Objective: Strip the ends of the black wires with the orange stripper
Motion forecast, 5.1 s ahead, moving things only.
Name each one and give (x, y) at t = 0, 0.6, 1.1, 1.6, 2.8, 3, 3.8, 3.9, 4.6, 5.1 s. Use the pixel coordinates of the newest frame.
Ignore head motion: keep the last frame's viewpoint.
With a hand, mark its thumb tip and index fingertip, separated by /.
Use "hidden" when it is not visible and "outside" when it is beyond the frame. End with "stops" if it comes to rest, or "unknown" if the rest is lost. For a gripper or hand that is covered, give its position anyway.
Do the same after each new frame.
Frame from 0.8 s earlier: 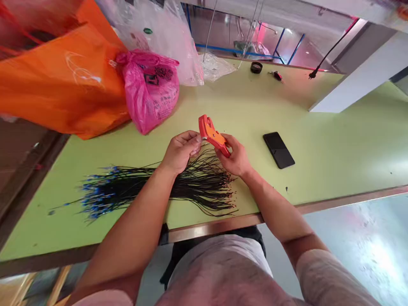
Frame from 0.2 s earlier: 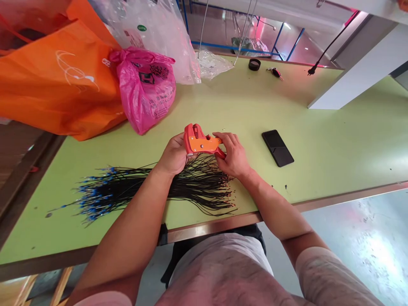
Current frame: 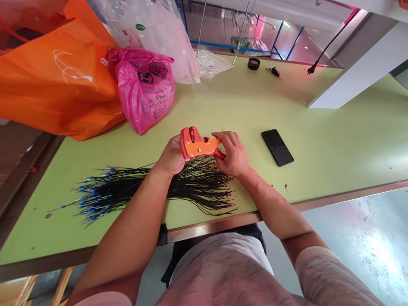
orange wire stripper: (202, 146) (199, 155) (200, 154) (233, 123) (228, 125) (224, 127) (234, 123) (234, 123) (224, 127) (226, 126)
thin black wire: (185, 158) hidden hidden (172, 130) (188, 137) (192, 143) (203, 147) (204, 148) (202, 149) (200, 148)
left hand: (201, 144)/(197, 143) (200, 149)/(195, 148) (202, 150)/(196, 150) (190, 130)/(183, 130) (198, 135)/(193, 139) (203, 139)/(198, 141) (212, 149)/(204, 150) (213, 150)/(206, 151) (215, 152)/(210, 154) (215, 150)/(210, 151)
right hand: (215, 152)/(210, 135) (213, 150)/(209, 136) (210, 152)/(210, 144) (222, 134)/(225, 131) (217, 140)/(219, 134) (214, 142)/(215, 136) (215, 140)/(222, 136) (214, 141)/(222, 137) (210, 148)/(216, 141) (211, 147)/(216, 140)

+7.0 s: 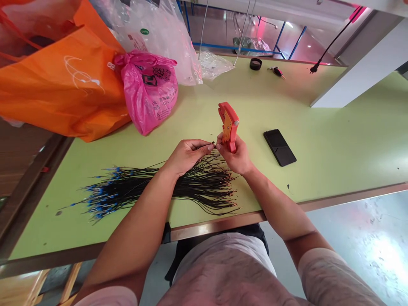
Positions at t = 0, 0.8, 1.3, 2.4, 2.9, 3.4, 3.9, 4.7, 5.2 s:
orange wire stripper: (229, 128) (232, 126) (231, 126) (212, 138) (209, 139) (210, 138) (204, 146) (200, 152) (200, 152)
thin black wire: (207, 147) (167, 141) hidden hidden hidden hidden hidden hidden hidden
thin black wire: hidden hidden hidden (193, 141) (191, 137) (196, 150) hidden hidden hidden
left hand: (218, 149)/(214, 151) (164, 126)/(167, 127) (200, 138)/(199, 133) (200, 131)/(193, 137) (195, 125)/(187, 139) (211, 143)/(203, 143) (203, 136)/(198, 143) (202, 148)/(200, 147) (200, 155)/(201, 147)
right hand: (213, 145)/(219, 139) (218, 143)/(222, 138) (218, 143)/(222, 138) (215, 150)/(218, 142) (214, 152)/(216, 143) (218, 150)/(218, 137) (215, 153)/(214, 140) (212, 153)/(210, 141) (213, 156)/(215, 154)

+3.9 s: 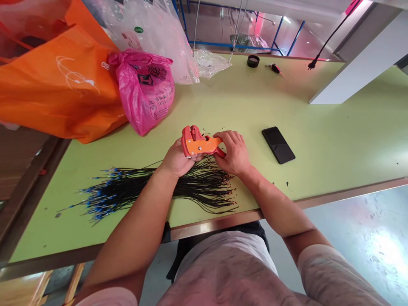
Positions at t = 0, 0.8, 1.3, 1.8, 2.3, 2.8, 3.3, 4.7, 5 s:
orange wire stripper: (202, 145) (198, 152) (197, 151) (244, 117) (246, 118) (232, 121) (215, 132) (201, 150) (199, 153)
thin black wire: hidden hidden hidden (176, 129) (190, 140) (191, 133) hidden hidden hidden
thin black wire: hidden hidden hidden hidden hidden (202, 143) (192, 134) (190, 144) (188, 146)
left hand: (200, 135)/(196, 142) (199, 147)/(197, 146) (197, 154)/(198, 146) (186, 129)/(181, 130) (194, 141)/(190, 130) (205, 144)/(205, 144) (196, 139)/(192, 134) (200, 145)/(199, 143) (195, 146)/(200, 144)
right hand: (213, 152)/(211, 138) (210, 152)/(208, 139) (211, 155)/(213, 153) (229, 125)/(231, 129) (230, 124)/(232, 129) (220, 132)/(224, 132) (215, 143)/(220, 137) (211, 150)/(210, 138) (209, 150)/(209, 138)

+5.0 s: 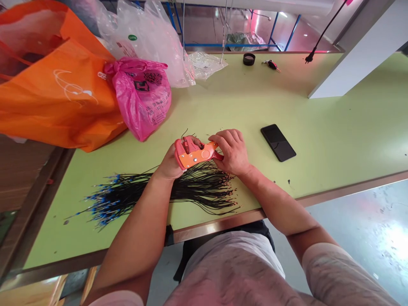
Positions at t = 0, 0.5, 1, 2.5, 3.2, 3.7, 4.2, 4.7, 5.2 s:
orange wire stripper: (198, 155) (199, 154) (198, 155) (205, 139) (236, 119) (240, 118) (195, 163) (199, 176) (214, 137)
thin black wire: (186, 149) (187, 149) (186, 149) (191, 148) (185, 140) (186, 142) hidden hidden hidden
left hand: (192, 148)/(198, 146) (192, 149)/(198, 147) (191, 145)/(198, 147) (201, 145)/(196, 144) (191, 141)/(183, 129) (186, 149)/(170, 119) (186, 150)/(182, 145) (164, 143)/(165, 139) (180, 136)/(180, 125)
right hand: (208, 151)/(207, 140) (209, 152)/(208, 140) (208, 152)/(207, 141) (206, 152)/(212, 144) (224, 126)/(224, 131) (227, 124)/(227, 129) (208, 166)/(203, 154) (214, 175)/(207, 167) (214, 151)/(216, 143)

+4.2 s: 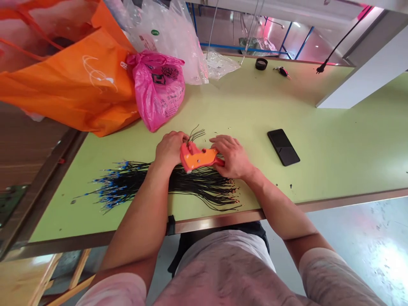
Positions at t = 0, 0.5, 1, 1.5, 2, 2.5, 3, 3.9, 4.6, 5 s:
orange wire stripper: (201, 158) (203, 172) (222, 135) (254, 116) (252, 119) (251, 120) (227, 135) (231, 140) (222, 145) (230, 138)
left hand: (192, 146)/(188, 140) (172, 136)/(173, 132) (189, 131)/(190, 121) (196, 136)/(198, 130) (201, 148)/(203, 147) (201, 147)/(202, 150) (207, 149)/(211, 149) (199, 144)/(207, 143) (205, 146)/(209, 146) (201, 143)/(209, 141)
right hand: (213, 163)/(210, 151) (217, 172)/(211, 164) (221, 148)/(223, 141) (241, 126)/(244, 127) (241, 129)/(242, 129) (239, 131)/(240, 130) (224, 152)/(225, 145) (226, 156)/(227, 149) (222, 160)/(224, 149) (223, 154)/(226, 146)

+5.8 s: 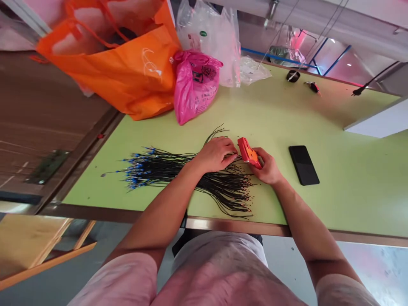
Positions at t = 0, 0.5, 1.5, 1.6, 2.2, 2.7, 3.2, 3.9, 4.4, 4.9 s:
orange wire stripper: (249, 154) (246, 156) (255, 147) (255, 147) (236, 158) (233, 160) (231, 162) (231, 163) (231, 163) (262, 141)
thin black wire: (237, 155) (235, 154) (231, 143) (234, 142) (231, 147) (229, 150) (228, 153) (228, 154) (229, 154) (210, 125)
left hand: (235, 156)/(236, 157) (237, 156)/(242, 155) (237, 144)/(230, 144) (237, 144)/(232, 141) (236, 146)/(233, 142) (241, 159)/(235, 152) (241, 159)/(233, 155) (240, 163)/(234, 157) (242, 165)/(235, 158) (214, 131)/(207, 125)
right hand: (247, 166)/(247, 154) (245, 167)/(244, 155) (248, 158)/(250, 152) (248, 157)/(251, 150) (241, 163)/(243, 152) (241, 165)/(242, 151) (240, 163)/(241, 151) (237, 165)/(239, 154) (240, 164)/(241, 160) (253, 149)/(257, 146)

